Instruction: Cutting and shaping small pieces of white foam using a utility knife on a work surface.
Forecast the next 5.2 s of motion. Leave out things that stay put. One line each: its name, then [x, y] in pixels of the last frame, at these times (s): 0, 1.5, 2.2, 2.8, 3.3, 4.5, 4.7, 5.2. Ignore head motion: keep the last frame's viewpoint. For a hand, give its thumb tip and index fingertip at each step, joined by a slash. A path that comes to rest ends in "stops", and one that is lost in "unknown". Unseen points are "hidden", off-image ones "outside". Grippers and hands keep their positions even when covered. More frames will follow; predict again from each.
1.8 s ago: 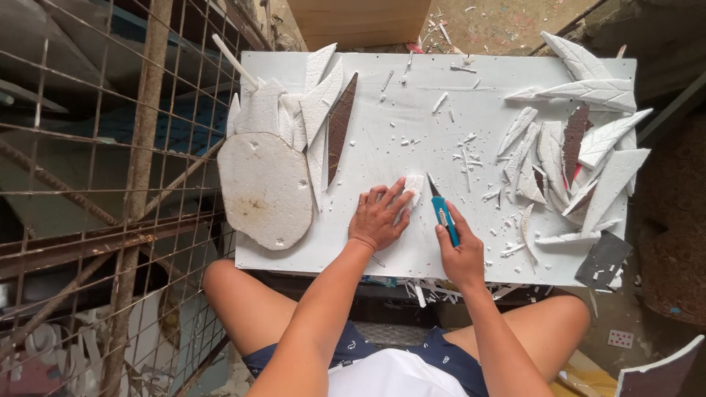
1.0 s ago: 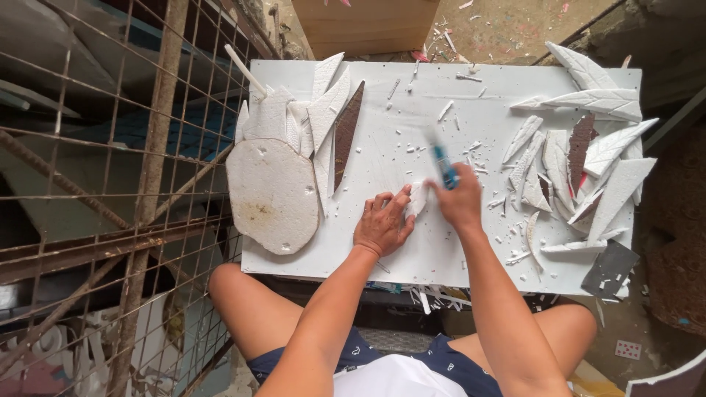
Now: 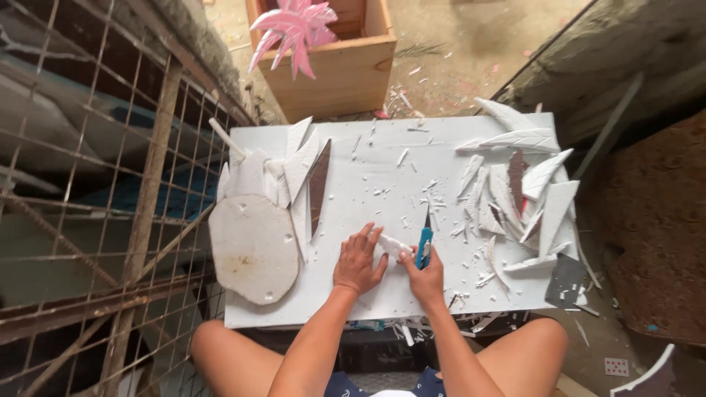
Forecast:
blue utility knife: [425, 245] [447, 249] [385, 284] [383, 284] [382, 282] [374, 272] [375, 276] [368, 271]
small carved foam leaf: [393, 246] [377, 250] [378, 250] stops
left hand: [384, 255]/[382, 231] [377, 253]/[371, 247] [379, 254]/[374, 247] [379, 253]/[374, 246] [379, 254]/[374, 245] [380, 256]/[377, 252] [381, 255]/[379, 253] [382, 258]/[378, 260]
right hand: [400, 253]/[409, 250] [433, 249]/[431, 260] [389, 288]/[381, 286] [386, 288]/[377, 285] [385, 285]/[376, 283] [375, 276]/[368, 277] [377, 282]/[372, 284] [370, 269]/[368, 276]

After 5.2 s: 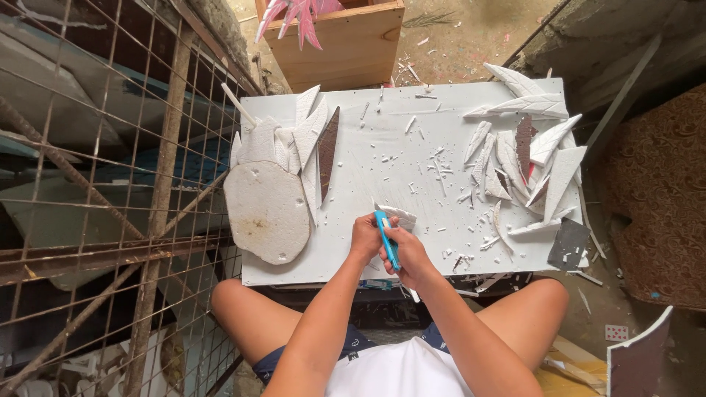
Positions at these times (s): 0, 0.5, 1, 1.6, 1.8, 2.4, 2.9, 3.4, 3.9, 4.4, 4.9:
blue utility knife: [385, 230] [428, 211] [426, 222] [424, 215] [423, 216] [409, 254] [406, 250] [403, 247] [398, 243] [422, 232] [410, 250]
small carved foam leaf: [398, 216] [397, 213] [404, 227] [399, 216] [393, 217] [390, 220] [391, 220] [392, 220] [392, 221] [391, 220] [382, 217]
right hand: [387, 229]/[384, 236] [410, 220]/[417, 222] [413, 238]/[416, 241] [409, 229]/[414, 231] [409, 228]/[412, 227] [410, 262]/[405, 253] [408, 257]/[403, 248] [406, 252]/[400, 245] [401, 249]/[396, 242] [423, 240]/[420, 233] [412, 257]/[408, 250]

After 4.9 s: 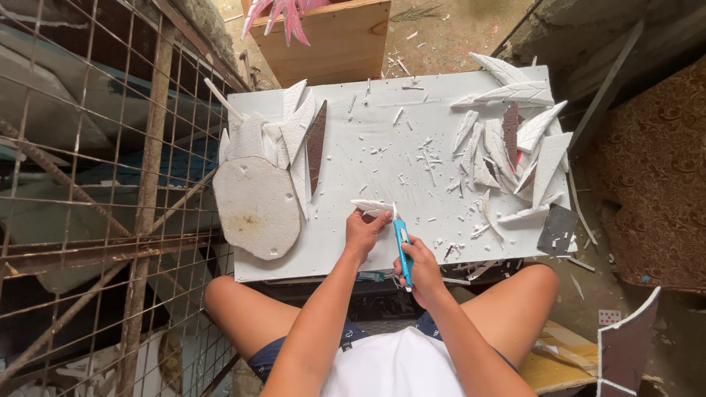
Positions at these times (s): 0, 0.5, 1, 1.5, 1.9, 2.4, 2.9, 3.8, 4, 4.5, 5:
blue utility knife: [402, 238] [401, 237] [399, 236] [397, 235] [394, 234] [424, 208] [456, 206] [443, 191] [422, 201] [400, 222] [392, 226]
small carved foam leaf: [373, 207] [372, 208] [372, 208] [373, 209] [375, 208] [382, 207] [423, 199] [409, 186] [392, 190] [371, 203] [372, 205]
left hand: [393, 213]/[379, 205] [390, 212]/[377, 206] [392, 212]/[379, 207] [393, 213]/[382, 209] [392, 214]/[382, 208] [397, 215]/[386, 211] [369, 197]/[348, 180] [408, 206]/[400, 187] [401, 201]/[397, 192] [373, 213]/[371, 205] [378, 208]/[372, 203]
right hand: [403, 245]/[399, 238] [402, 245]/[398, 238] [401, 242]/[396, 236] [400, 241]/[395, 235] [397, 239]/[392, 234] [407, 218]/[418, 217] [433, 213]/[446, 212] [419, 201]/[432, 199] [400, 212]/[413, 211] [404, 237]/[401, 217] [396, 241]/[393, 221]

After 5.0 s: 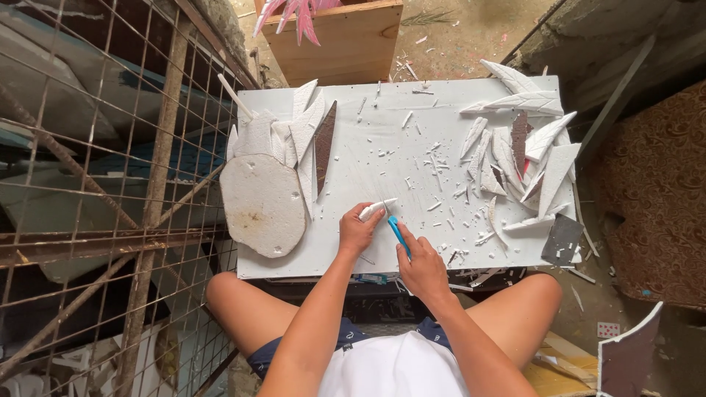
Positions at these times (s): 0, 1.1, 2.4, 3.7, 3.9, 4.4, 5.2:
blue utility knife: [397, 230] [401, 224] [431, 223] [410, 225] [412, 223] [437, 230] [394, 232]
right hand: [401, 245]/[399, 226] [409, 239]/[406, 222] [433, 238]/[432, 220] [417, 238]/[414, 223] [419, 237]/[415, 221] [441, 247]/[439, 229] [401, 249]/[396, 229]

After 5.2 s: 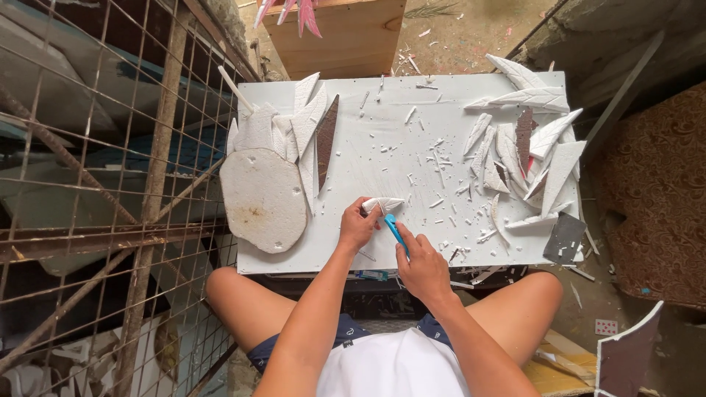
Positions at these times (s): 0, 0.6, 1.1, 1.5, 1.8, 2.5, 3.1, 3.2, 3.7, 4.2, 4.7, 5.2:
blue utility knife: [395, 228] [393, 222] [397, 221] [413, 215] [411, 222] [392, 228] [388, 227] [388, 226] [389, 221] [395, 221] [440, 214] [418, 197]
right hand: [402, 245]/[398, 225] [399, 239]/[396, 220] [404, 238]/[401, 219] [417, 230]/[416, 212] [415, 237]/[415, 218] [398, 244]/[394, 222] [395, 245]/[390, 223] [395, 244]/[391, 223] [397, 237]/[394, 218] [403, 236]/[400, 218] [429, 223]/[431, 220] [395, 206]/[407, 204]

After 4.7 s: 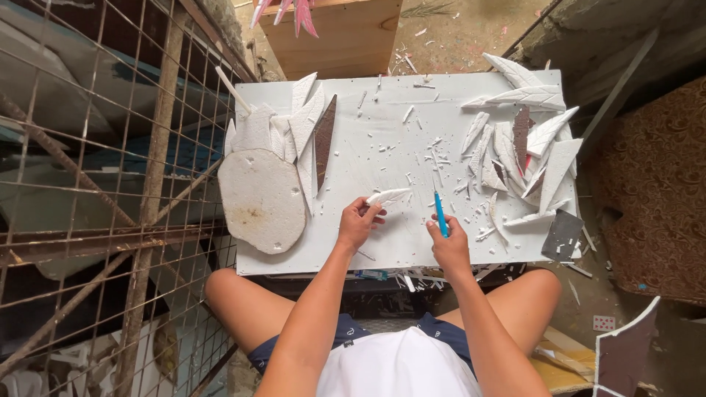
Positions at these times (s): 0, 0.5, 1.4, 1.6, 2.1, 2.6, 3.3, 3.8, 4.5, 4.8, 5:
blue utility knife: [440, 213] [418, 196] [456, 187] [524, 174] [414, 210] [416, 209] [424, 208] [432, 206] stops
small carved foam leaf: [388, 197] [394, 200] [427, 190] [494, 155] [517, 127] stops
long brown-backed foam piece: [324, 137] [324, 137] [324, 137] [324, 137] [324, 137] [333, 139] [395, 190] [404, 189] [381, 177] [371, 177] [370, 179]
left hand: [381, 205]/[380, 202] [386, 211]/[386, 210] [385, 208]/[386, 217] [384, 210]/[386, 216] [364, 193]/[363, 197] [328, 186]/[333, 174] [387, 230]/[388, 218] [374, 203]/[373, 188] [389, 202]/[384, 196] [384, 199]/[379, 194] [375, 196]/[358, 182]
right hand: [429, 223]/[431, 219] [396, 205]/[408, 203] [431, 195]/[445, 195] [498, 165]/[509, 177] [396, 217]/[402, 229] [397, 218]/[404, 228] [397, 217]/[409, 222] [399, 218]/[414, 218] stops

